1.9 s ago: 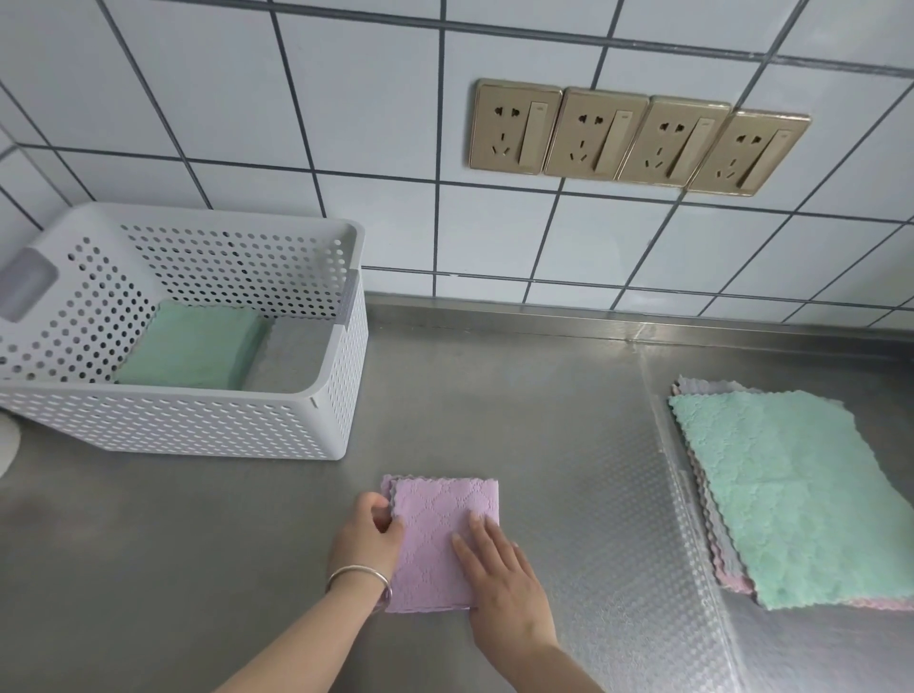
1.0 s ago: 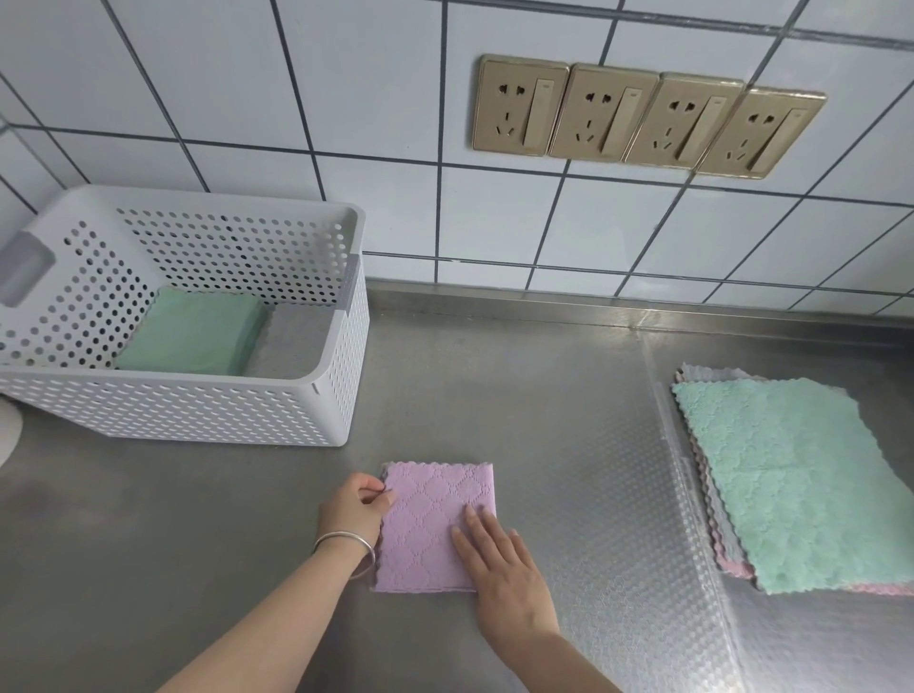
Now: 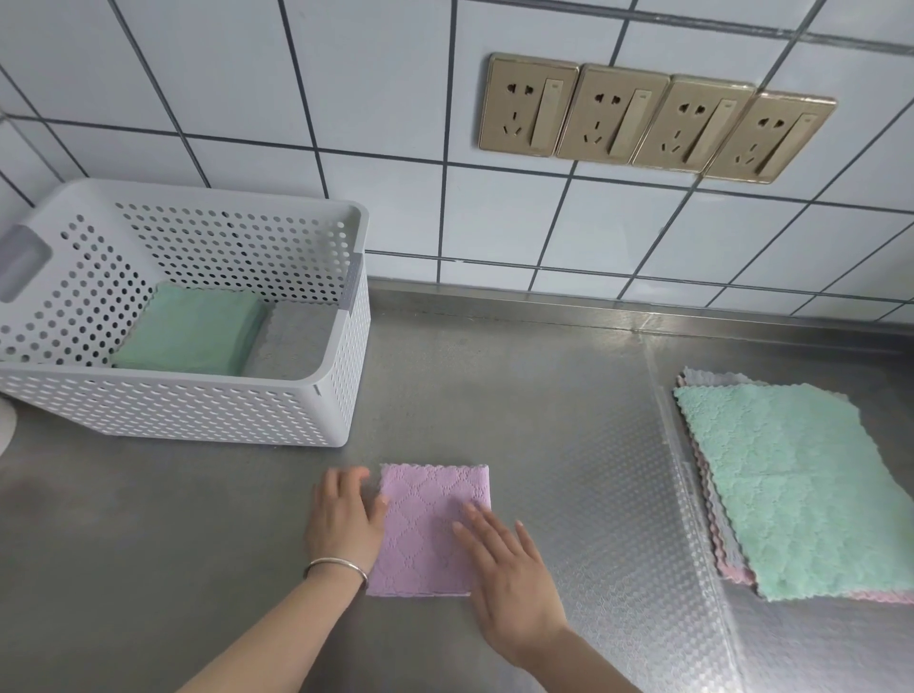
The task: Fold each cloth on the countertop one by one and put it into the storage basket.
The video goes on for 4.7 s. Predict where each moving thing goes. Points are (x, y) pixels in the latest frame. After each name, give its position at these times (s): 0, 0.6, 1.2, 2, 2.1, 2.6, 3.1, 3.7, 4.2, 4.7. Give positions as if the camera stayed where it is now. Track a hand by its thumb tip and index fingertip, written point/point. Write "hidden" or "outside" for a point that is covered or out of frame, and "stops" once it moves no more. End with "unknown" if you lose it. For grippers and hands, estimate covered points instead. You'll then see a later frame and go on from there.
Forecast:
purple quilted cloth: (430, 530) (436, 529) (433, 530) (446, 557) (446, 557) (409, 440) (153, 218) (189, 306) (202, 328) (196, 325)
left hand: (377, 492)/(365, 480) (439, 531)/(423, 483) (437, 537)/(426, 485) (425, 545)/(412, 545) (419, 540)/(419, 546) (306, 396)/(326, 421) (28, 176)/(53, 196) (94, 281)/(113, 283) (135, 293)/(130, 299) (130, 278)/(140, 271)
right hand: (475, 587)/(455, 531) (462, 520)/(473, 485) (456, 540)/(470, 498) (483, 549)/(474, 565) (479, 546)/(467, 568) (471, 421)/(473, 474) (229, 190)/(244, 231) (245, 298)/(245, 307) (235, 324)/(243, 336) (247, 305)/(251, 311)

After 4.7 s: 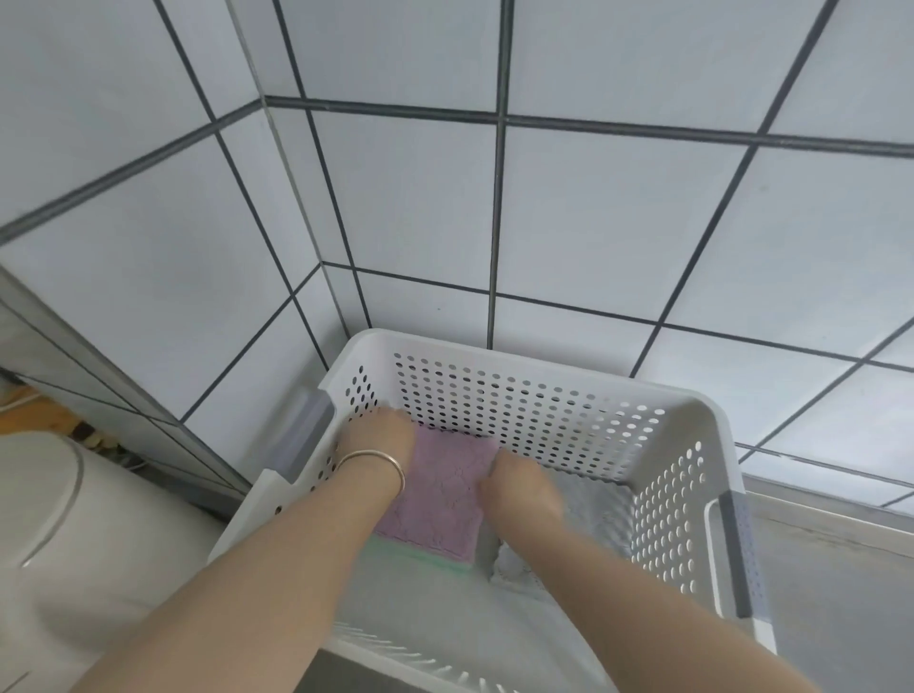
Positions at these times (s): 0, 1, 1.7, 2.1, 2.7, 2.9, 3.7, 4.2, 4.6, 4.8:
left hand: (385, 429)/(388, 413) outside outside outside outside outside outside outside outside outside
right hand: (496, 474)/(495, 477) outside outside outside outside unknown

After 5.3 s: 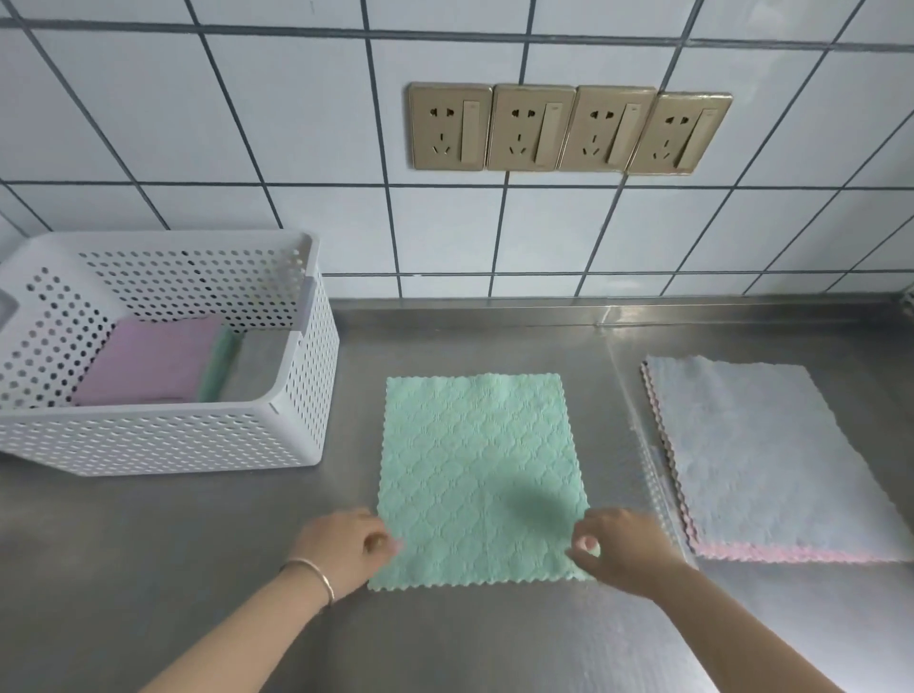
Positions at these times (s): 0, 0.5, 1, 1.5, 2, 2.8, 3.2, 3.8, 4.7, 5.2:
green and pink two-sided cloth: (480, 477) (483, 478) (482, 477) (479, 477) (479, 477) (479, 477) (482, 476) (480, 471) (479, 531) (479, 511)
left hand: (403, 537)/(388, 540) (387, 396)/(387, 403) (388, 383)/(379, 386) (444, 430)/(422, 395) (443, 452)/(429, 428) (428, 543)/(406, 507) (408, 621)/(442, 559) (368, 535)/(404, 525) (367, 529)/(373, 535) (369, 486)/(368, 501)
right hand: (564, 539)/(567, 538) (576, 411)/(572, 423) (571, 397)/(579, 395) (490, 430)/(502, 397) (502, 454)/(518, 429) (564, 542)/(582, 519) (567, 575)/(536, 552) (599, 532)/(581, 518) (594, 524)/(594, 547) (578, 470)/(575, 489)

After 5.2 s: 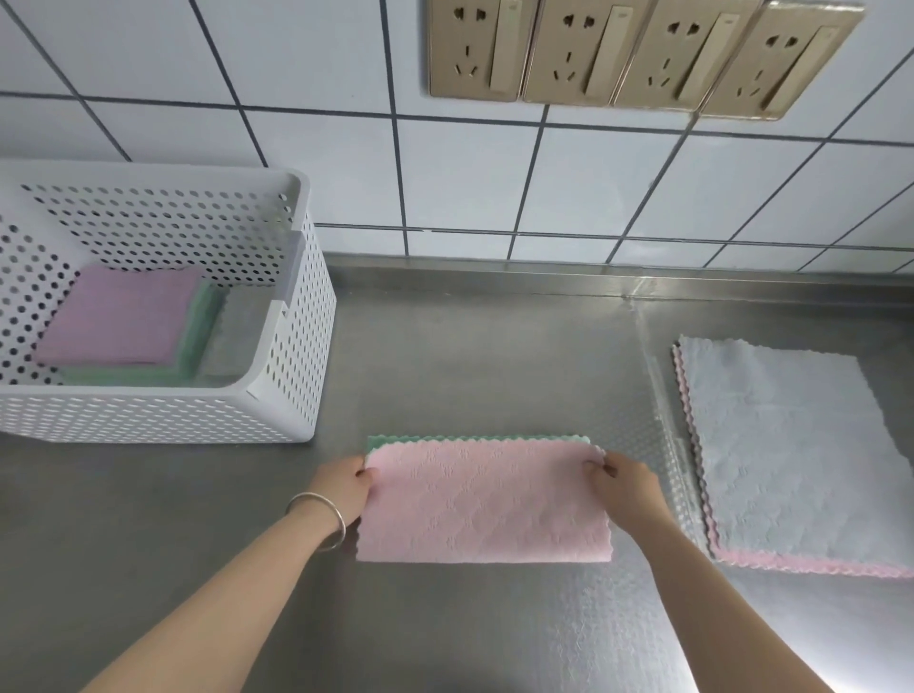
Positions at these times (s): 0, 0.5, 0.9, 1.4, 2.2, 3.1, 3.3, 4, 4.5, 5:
green and pink two-sided cloth: (484, 500) (483, 497) (481, 494) (480, 496) (480, 496) (480, 498) (480, 498) (480, 498) (478, 499) (440, 489)
left hand: (366, 468)/(364, 483) (367, 460)/(361, 486) (360, 466)/(359, 487) (358, 458)/(360, 484) (373, 532)/(389, 520) (423, 528)/(415, 479) (416, 528)/(407, 481) (484, 543)/(481, 440) (499, 551)/(487, 439) (439, 459)/(423, 489)
right hand: (596, 463)/(591, 483) (589, 460)/(601, 486) (584, 455)/(588, 480) (584, 451)/(589, 471) (602, 533)/(608, 541) (520, 536)/(546, 492) (541, 542)/(567, 501) (590, 523)/(595, 505) (580, 516)/(575, 506) (446, 538)/(442, 513)

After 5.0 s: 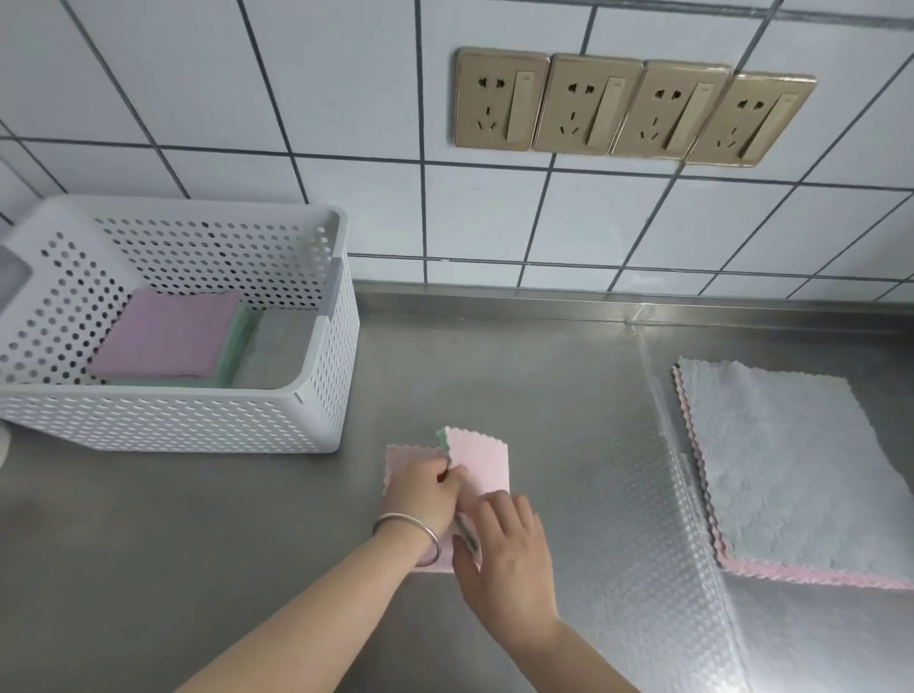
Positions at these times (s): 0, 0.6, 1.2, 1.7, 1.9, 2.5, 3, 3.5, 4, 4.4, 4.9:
green and pink two-sided cloth: (460, 493) (436, 507) (435, 507) (436, 508) (437, 507) (439, 509) (439, 509) (439, 511) (442, 566) (478, 538) (430, 463)
left hand: (458, 467)/(445, 492) (392, 484)/(396, 473) (395, 488)/(386, 461) (389, 508)/(379, 456) (388, 507)/(379, 455) (436, 503)/(432, 456) (439, 508)/(429, 461) (393, 521)/(373, 495) (416, 531)/(424, 561) (436, 517)/(428, 538) (350, 426)/(343, 497)
right hand: (467, 537)/(463, 513) (477, 587)/(458, 489) (478, 560)/(465, 492) (474, 562)/(464, 497) (474, 566)/(464, 501) (459, 487)/(471, 467) (459, 492)/(479, 462) (493, 514)/(504, 494) (483, 569)/(473, 575) (520, 509)/(537, 550) (488, 435)/(484, 471)

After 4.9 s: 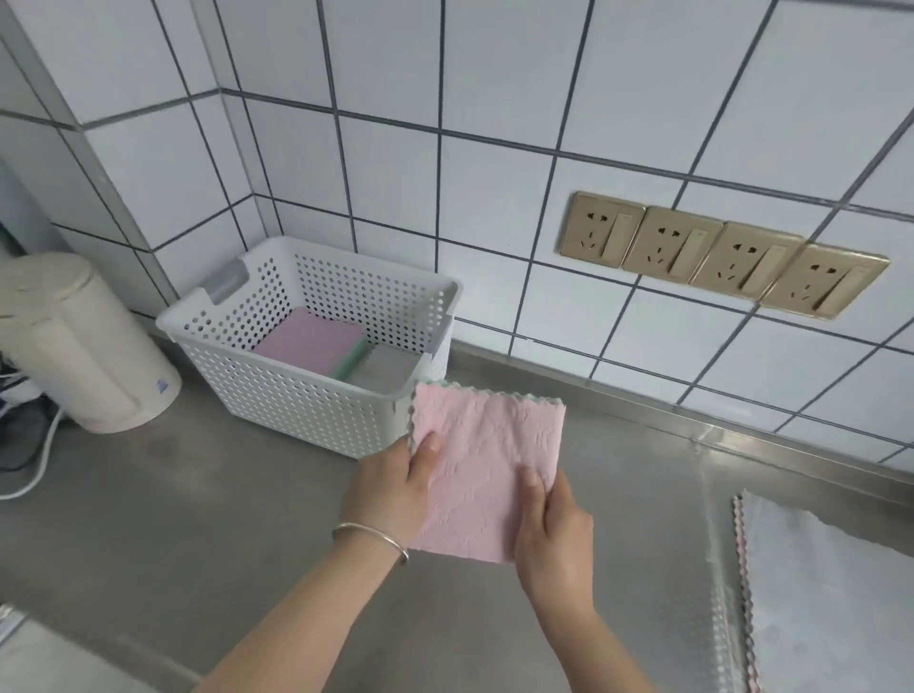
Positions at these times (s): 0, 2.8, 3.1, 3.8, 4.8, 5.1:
green and pink two-sided cloth: (481, 472) (386, 375) (382, 373) (333, 309) hidden hidden
left hand: (429, 429)/(411, 477) (365, 399)/(401, 362) (367, 375)/(397, 356) (403, 346)/(412, 346) outside/(797, 674) outside/(808, 688)
right hand: (531, 467)/(521, 499) (398, 383)/(420, 362) (391, 372)/(416, 364) (420, 330)/(423, 340) (808, 685)/(816, 664) outside

